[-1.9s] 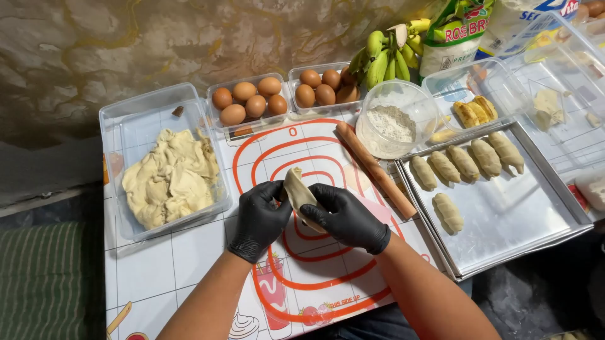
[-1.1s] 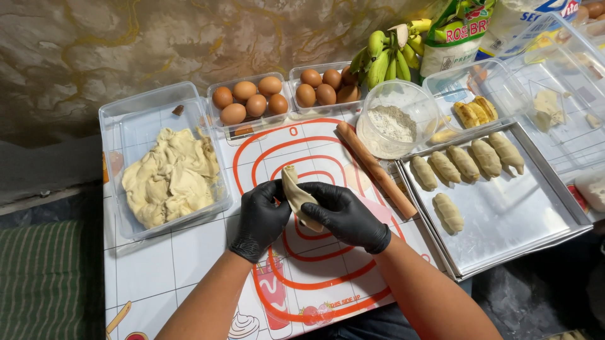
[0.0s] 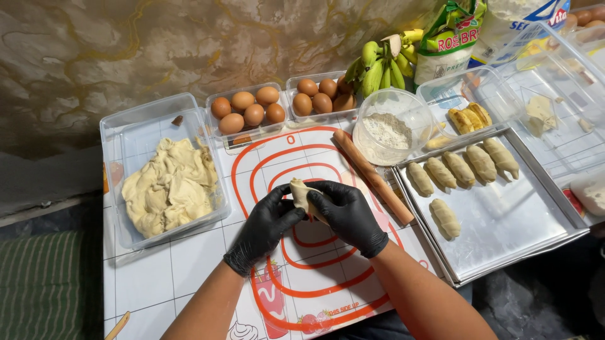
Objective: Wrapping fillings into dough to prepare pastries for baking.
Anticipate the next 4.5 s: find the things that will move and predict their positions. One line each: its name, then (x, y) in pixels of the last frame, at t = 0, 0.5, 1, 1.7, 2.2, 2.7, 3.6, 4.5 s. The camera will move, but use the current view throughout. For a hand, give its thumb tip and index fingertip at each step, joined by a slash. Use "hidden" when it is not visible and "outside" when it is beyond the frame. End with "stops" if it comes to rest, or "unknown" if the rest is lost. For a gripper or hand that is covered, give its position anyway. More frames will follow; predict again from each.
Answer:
left hand: (310, 209)/(306, 184) (292, 196)/(299, 188) (299, 200)/(302, 191) (299, 205)/(290, 186) (302, 208)/(300, 187) (296, 198)/(300, 183) (297, 208)/(294, 183) (302, 212)/(298, 185)
right hand: (305, 192)/(300, 186) (304, 198)/(301, 190) (300, 199)/(300, 189) (304, 201)/(301, 194) (303, 204)/(305, 195) (300, 203)/(303, 197) (303, 202)/(301, 193) (300, 203)/(300, 200)

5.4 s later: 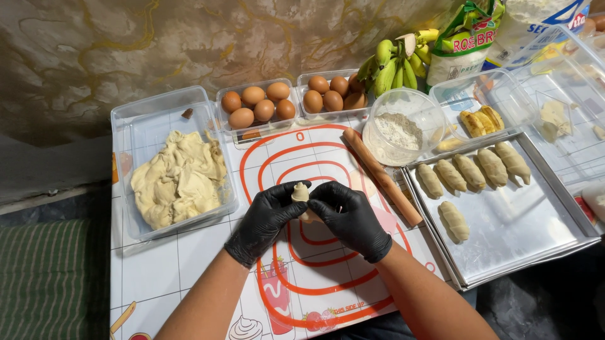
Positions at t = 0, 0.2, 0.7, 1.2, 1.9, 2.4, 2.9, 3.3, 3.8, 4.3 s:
left hand: (307, 204)/(306, 181) (305, 201)/(305, 177) (306, 199)/(307, 181) (311, 207)/(308, 182) (299, 195)/(299, 178) (304, 198)/(301, 175) (299, 194)/(300, 173) stops

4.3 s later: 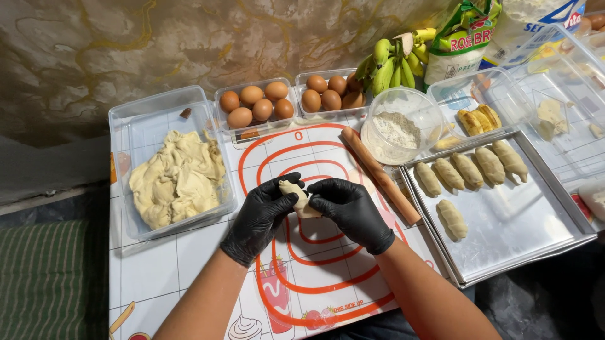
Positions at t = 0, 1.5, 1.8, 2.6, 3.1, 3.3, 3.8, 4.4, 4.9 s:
wrapped dough pastry: (299, 198) (296, 196) (297, 195) (296, 193) (296, 195) (298, 198) (292, 191) (302, 190) (295, 185)
left hand: (297, 194)/(297, 174) (301, 201)/(297, 173) (299, 200)/(297, 170) (303, 202)/(296, 170) (309, 205)/(303, 171) (302, 200)/(299, 175) (293, 189)/(289, 171) (302, 194)/(298, 172) (304, 200)/(293, 169)

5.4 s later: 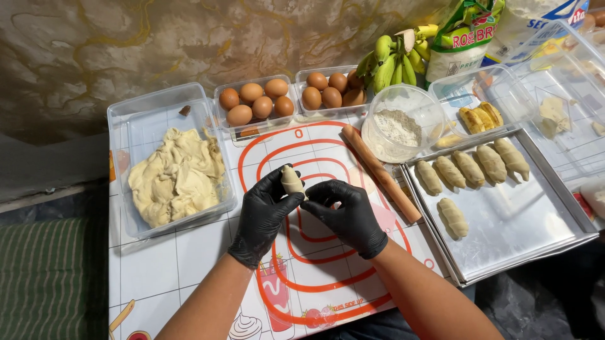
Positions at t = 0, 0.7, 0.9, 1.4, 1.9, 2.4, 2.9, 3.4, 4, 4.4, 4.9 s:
right hand: (305, 203)/(307, 193) (314, 191)/(308, 183) (299, 210)/(303, 188) (300, 205)/(305, 182) (304, 202)/(302, 190) (307, 198)/(301, 192) (303, 204)/(301, 187) (307, 203)/(307, 193) (308, 201)/(307, 190) (302, 201)/(304, 186) (306, 198)/(306, 189)

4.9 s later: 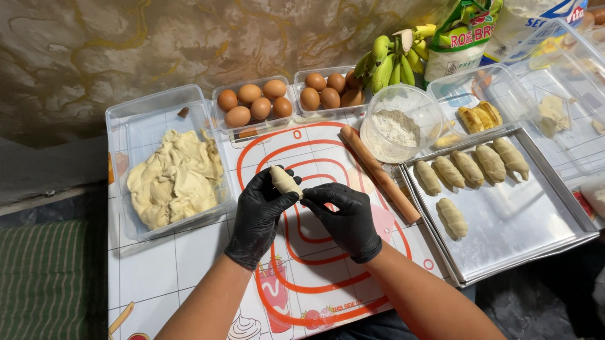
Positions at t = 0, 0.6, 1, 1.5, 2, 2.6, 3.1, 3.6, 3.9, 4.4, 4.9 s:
wrapped dough pastry: (285, 183) (289, 182) (295, 188) (299, 198) (318, 194) (496, 202) (477, 210) stops
left hand: (300, 193)/(285, 167) (302, 197)/(279, 162) (309, 209)/(277, 164) (313, 215)/(297, 186) (283, 186)/(279, 166) (292, 193)/(291, 178) stops
right hand: (304, 199)/(304, 190) (295, 210)/(301, 178) (297, 204)/(296, 181) (296, 213)/(293, 182) (317, 206)/(304, 185) (495, 211)/(498, 194) (477, 222)/(490, 199) (487, 216)/(496, 197) (485, 217)/(492, 200) (490, 214)/(500, 198) (487, 214)/(491, 199)

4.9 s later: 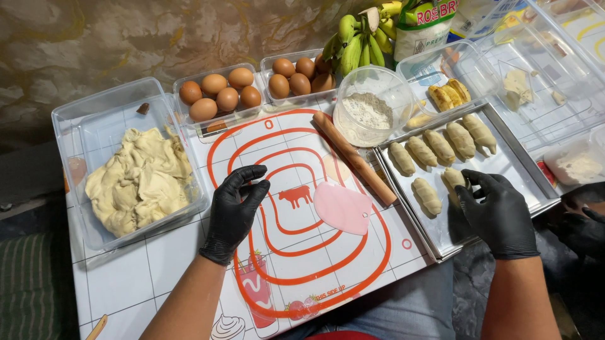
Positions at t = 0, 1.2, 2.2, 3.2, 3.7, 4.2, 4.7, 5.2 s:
pink plastic dough scraper: (342, 208) (322, 211) (297, 204) (295, 208) (295, 206) (293, 209) stops
large lump of dough: (140, 181) (140, 181) (140, 181) (140, 181) (142, 195) (138, 196) (140, 196) (144, 194)
left hand: (265, 184)/(264, 171) (289, 211)/(290, 190) (199, 144)/(186, 132) (172, 155)/(167, 155) (177, 189)/(165, 158) (153, 161)/(155, 146) (157, 152)/(154, 150) (162, 144)/(151, 143)
right hand: (461, 189)/(464, 174) (331, 241)/(336, 185) (302, 223)/(312, 164) (302, 225)/(311, 166) (302, 226)/(310, 168) stops

